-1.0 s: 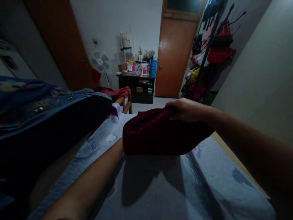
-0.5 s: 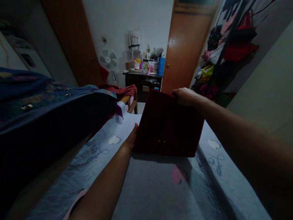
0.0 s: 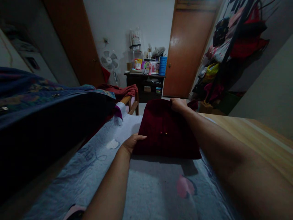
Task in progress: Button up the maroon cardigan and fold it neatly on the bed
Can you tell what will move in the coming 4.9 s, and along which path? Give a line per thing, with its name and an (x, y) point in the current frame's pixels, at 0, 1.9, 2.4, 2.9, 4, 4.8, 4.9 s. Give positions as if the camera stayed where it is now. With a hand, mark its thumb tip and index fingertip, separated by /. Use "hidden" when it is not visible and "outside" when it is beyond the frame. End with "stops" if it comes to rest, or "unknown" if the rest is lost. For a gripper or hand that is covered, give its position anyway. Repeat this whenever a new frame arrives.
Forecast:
folded maroon cardigan: (166, 130) (165, 131) (165, 131) (167, 130) outside outside outside
right hand: (171, 105)/(170, 104) (184, 125)/(180, 128) unknown

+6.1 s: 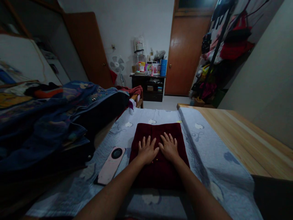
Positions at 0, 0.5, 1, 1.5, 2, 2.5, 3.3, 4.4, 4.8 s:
left hand: (158, 149)/(155, 139) (169, 145)/(164, 135) (170, 147)/(164, 134) unknown
right hand: (160, 144)/(160, 136) (176, 130)/(178, 127) (174, 127)/(172, 129) (173, 126)/(177, 126) (175, 126)/(176, 127) (173, 124)/(172, 123) (166, 133)/(164, 127) (164, 138)/(164, 130) (158, 147)/(159, 139)

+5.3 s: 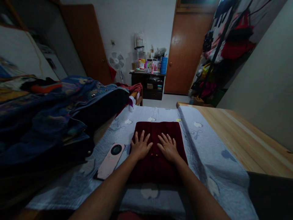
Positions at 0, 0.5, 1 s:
left hand: (152, 143)/(149, 134) (149, 145)/(148, 137) (149, 154)/(149, 144)
right hand: (158, 144)/(158, 136) (159, 145)/(160, 138) (155, 152)/(154, 144)

